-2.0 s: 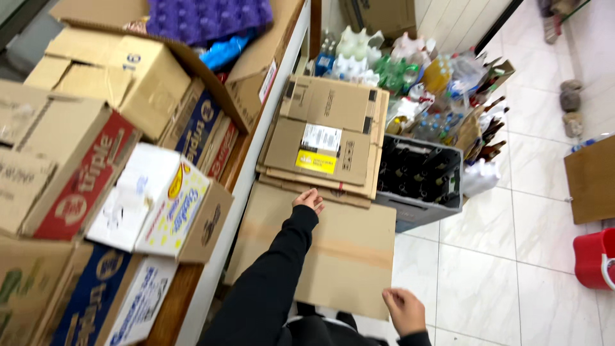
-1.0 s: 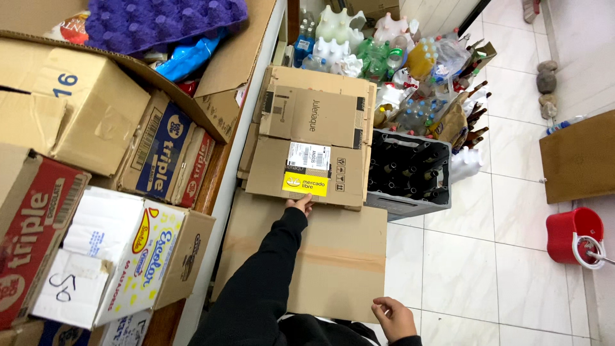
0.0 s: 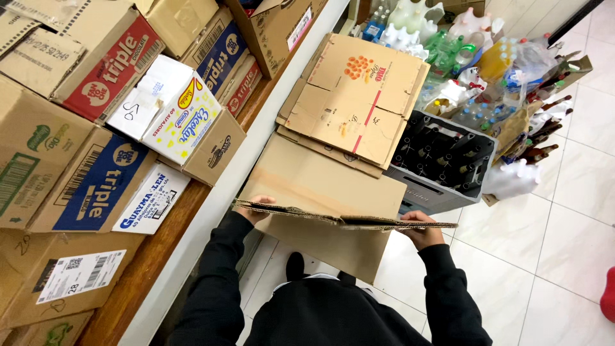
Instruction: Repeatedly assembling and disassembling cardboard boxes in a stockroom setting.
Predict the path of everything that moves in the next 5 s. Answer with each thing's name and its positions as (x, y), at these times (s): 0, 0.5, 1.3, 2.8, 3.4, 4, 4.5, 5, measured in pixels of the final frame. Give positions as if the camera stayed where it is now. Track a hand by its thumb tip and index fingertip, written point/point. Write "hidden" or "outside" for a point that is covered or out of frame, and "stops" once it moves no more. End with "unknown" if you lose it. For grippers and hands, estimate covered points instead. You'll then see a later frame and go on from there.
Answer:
brown Juleriaque cardboard box: (341, 221) (331, 210) (345, 199) (337, 200) (345, 202) (350, 203) stops
left hand: (268, 201)/(274, 199) (255, 171)/(259, 168) (282, 217)/(290, 185) (309, 158)/(333, 140) (316, 161)/(331, 143) (341, 181)/(347, 154) (332, 160)/(335, 156) (327, 161)/(331, 161)
right hand: (394, 229)/(401, 216) (375, 231)/(389, 217) (384, 227)/(399, 209) (362, 272)/(371, 271) (370, 217)/(382, 200) (352, 189)/(380, 175) (358, 187)/(379, 174) (360, 188)/(380, 175)

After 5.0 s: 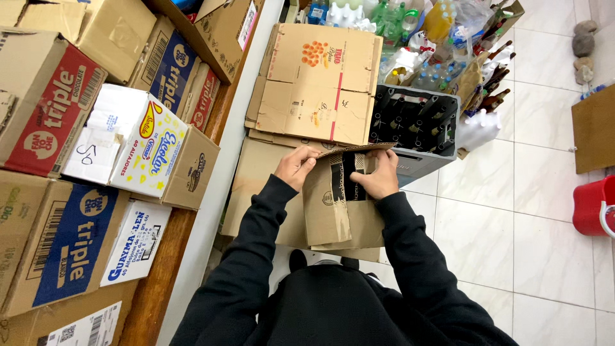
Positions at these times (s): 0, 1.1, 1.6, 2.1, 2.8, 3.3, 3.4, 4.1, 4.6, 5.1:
brown Juleriaque cardboard box: (346, 197) (351, 195) (349, 193) (346, 192) (345, 191) (341, 193) (339, 198) (333, 194) (345, 179) (335, 179)
left hand: (315, 157)/(318, 156) (313, 178)/(327, 172) (310, 175)/(322, 175) (334, 190)/(308, 156) (338, 188)/(351, 175) (347, 197)/(353, 185) (345, 204)/(349, 189) (321, 196)/(286, 161) (273, 177)/(291, 175) (275, 195)/(288, 174)
right hand: (352, 175)/(368, 158) (377, 182)/(382, 163) (368, 179)/(376, 159) (364, 176)/(373, 162) (368, 172)/(371, 160) (357, 175)/(367, 166) (350, 174)/(364, 165) (353, 161)/(381, 139) (423, 187)/(391, 177) (356, 225)/(375, 190)

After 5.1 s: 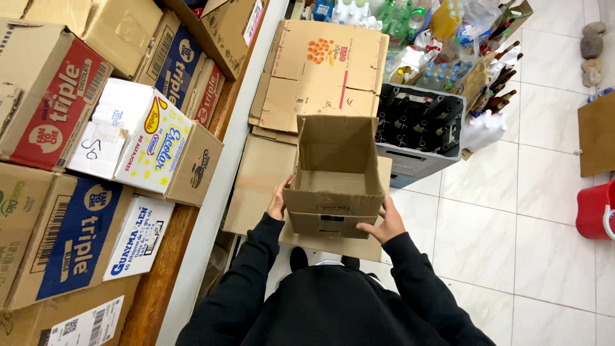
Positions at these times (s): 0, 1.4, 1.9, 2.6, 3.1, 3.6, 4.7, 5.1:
brown Juleriaque cardboard box: (335, 178) (348, 186) (351, 186) (352, 191) (345, 196) stops
left hand: (275, 193)/(289, 172) (326, 210)/(322, 170) (348, 196)/(337, 179) (350, 124)/(329, 132) (334, 161)/(323, 149) (323, 172)/(333, 166) (357, 194)/(363, 188) (356, 191)/(360, 187)
right hand: (355, 225)/(376, 189) (341, 179)/(363, 155) (349, 177)/(371, 160) (346, 179)/(368, 167) (360, 181)/(377, 171) (371, 191)/(385, 185) (378, 199)/(389, 188) (385, 200)/(397, 193)

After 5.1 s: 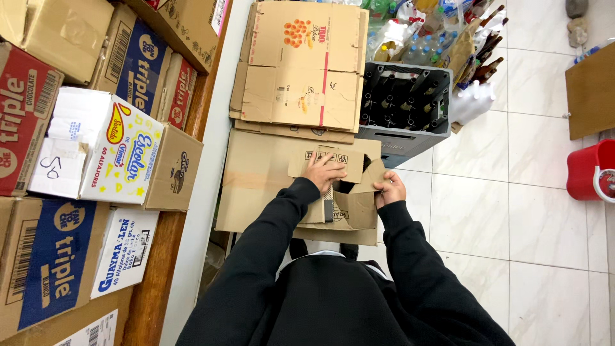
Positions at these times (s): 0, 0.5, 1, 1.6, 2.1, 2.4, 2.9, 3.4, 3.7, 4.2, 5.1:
brown Juleriaque cardboard box: (332, 188) (332, 189) (333, 190) (324, 185) (321, 190) (317, 181) (317, 190) (254, 283) outside outside outside
left hand: (344, 179)/(347, 174) (344, 179)/(346, 176) (331, 184)/(342, 174) (310, 183)/(286, 162) (297, 225)/(277, 182) (279, 194)/(270, 185) (291, 216)/(273, 204) outside/(229, 342) outside outside outside
right hand: (373, 184)/(385, 176) (375, 187)/(387, 178) (353, 177)/(364, 161) (331, 174)/(347, 148) (331, 177)/(356, 165) (333, 191)/(355, 180) (358, 190)/(354, 185) (330, 282)/(287, 246) outside outside outside

